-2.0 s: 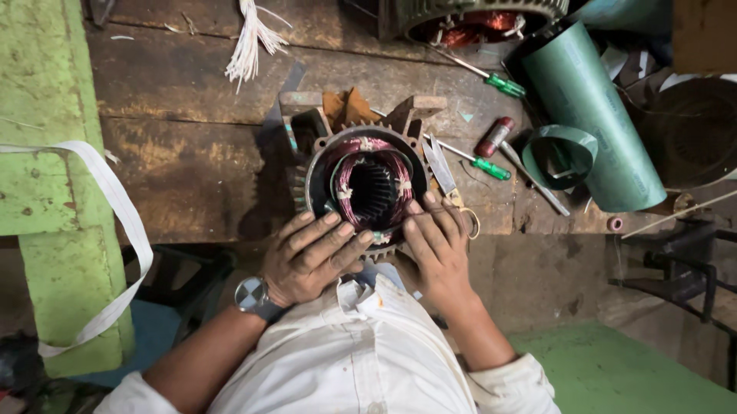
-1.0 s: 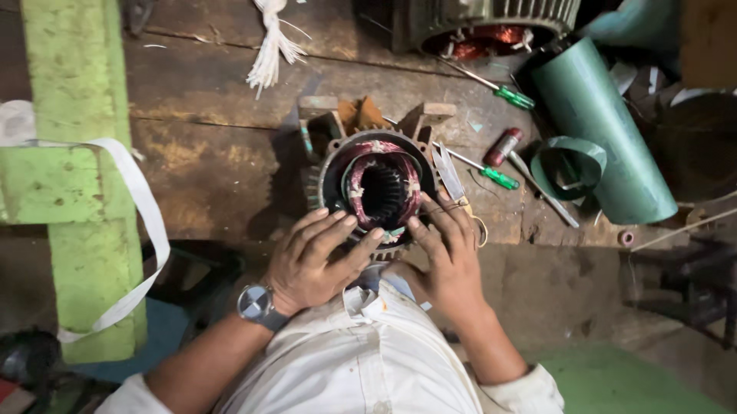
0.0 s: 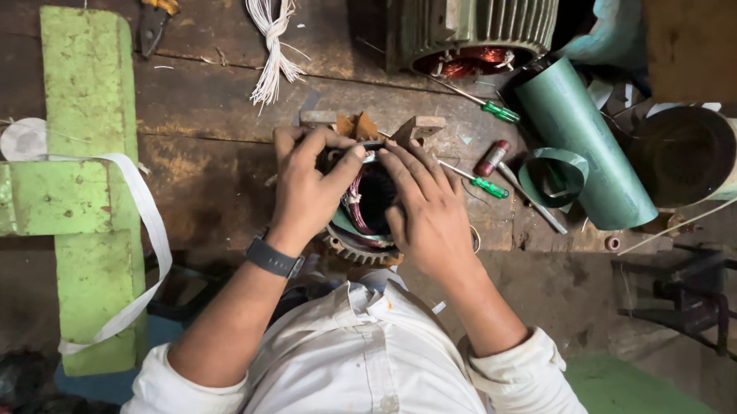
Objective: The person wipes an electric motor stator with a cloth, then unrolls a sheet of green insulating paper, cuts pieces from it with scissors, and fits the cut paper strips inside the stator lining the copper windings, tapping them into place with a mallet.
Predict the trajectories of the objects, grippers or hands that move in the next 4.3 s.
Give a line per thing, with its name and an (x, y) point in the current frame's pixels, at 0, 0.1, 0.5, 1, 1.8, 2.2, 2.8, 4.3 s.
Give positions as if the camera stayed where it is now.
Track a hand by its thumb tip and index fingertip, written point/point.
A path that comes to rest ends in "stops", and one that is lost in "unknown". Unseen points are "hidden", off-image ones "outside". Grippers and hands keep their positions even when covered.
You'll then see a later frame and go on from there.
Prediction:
left hand: (359, 155)/(346, 147) (357, 155)/(346, 148) (347, 174)/(331, 163) (346, 185)/(334, 187) (337, 188)/(362, 184) (334, 193)/(350, 191) (343, 225)/(357, 215) (372, 207)/(351, 160)
right hand: (395, 212)/(388, 151) (397, 212)/(387, 150) (394, 214)/(365, 158) (390, 216)/(361, 159) (391, 213)/(372, 153) (390, 210)/(382, 143) (507, 197)/(515, 186) (577, 219)/(559, 185)

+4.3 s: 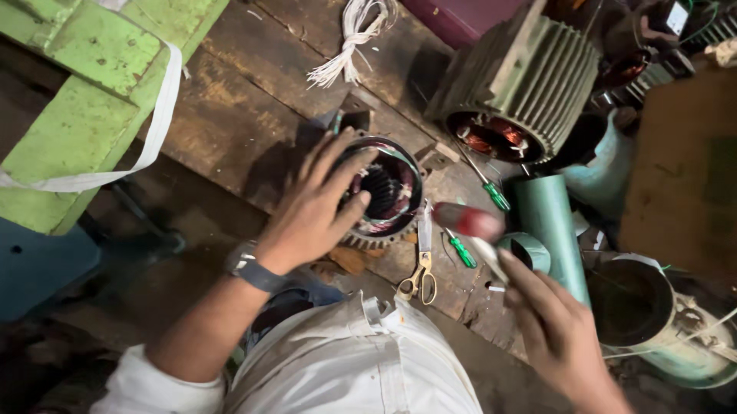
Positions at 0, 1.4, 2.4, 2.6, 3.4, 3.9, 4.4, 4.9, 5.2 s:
red-tipped mallet with metal handle: (487, 253) (484, 213) (431, 231) (506, 177) (462, 219) (457, 200) (535, 183) (667, 266) (645, 349)
left hand: (366, 198)/(370, 149) (374, 213)/(356, 148) (371, 221)/(360, 159) (372, 219)/(359, 156) (371, 214)/(355, 148) (371, 211)/(354, 147) (387, 205)/(392, 147) (460, 202)/(482, 155) (461, 218)/(483, 173)
right hand: (530, 301)/(526, 264) (551, 255)/(497, 213) (507, 279)/(484, 235) (521, 250)/(499, 215) (539, 305)/(518, 279) (552, 269)/(507, 225) (566, 254)/(566, 218) (608, 326)/(641, 308) (585, 383)/(613, 370)

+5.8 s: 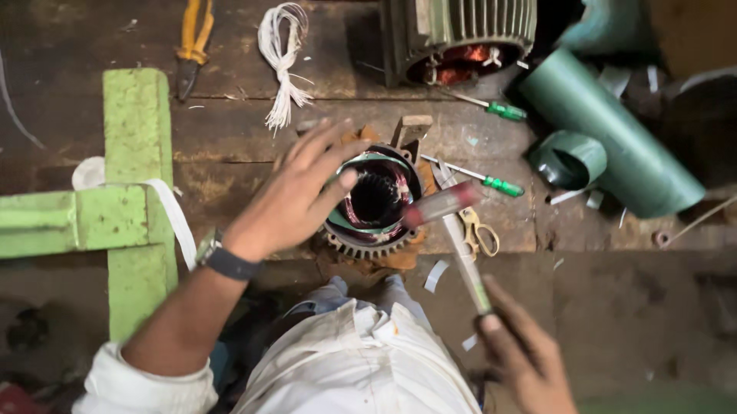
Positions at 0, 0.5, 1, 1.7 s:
red-tipped mallet with metal handle: (463, 255) (534, 252) (368, 230) (369, 258)
left hand: (354, 173)/(365, 132) (339, 217)/(333, 149) (341, 214)/(338, 153) (334, 208)/(337, 162)
right hand: (494, 326)/(496, 287) (463, 317)/(488, 279) (388, 323)/(398, 269) (419, 356)/(419, 304)

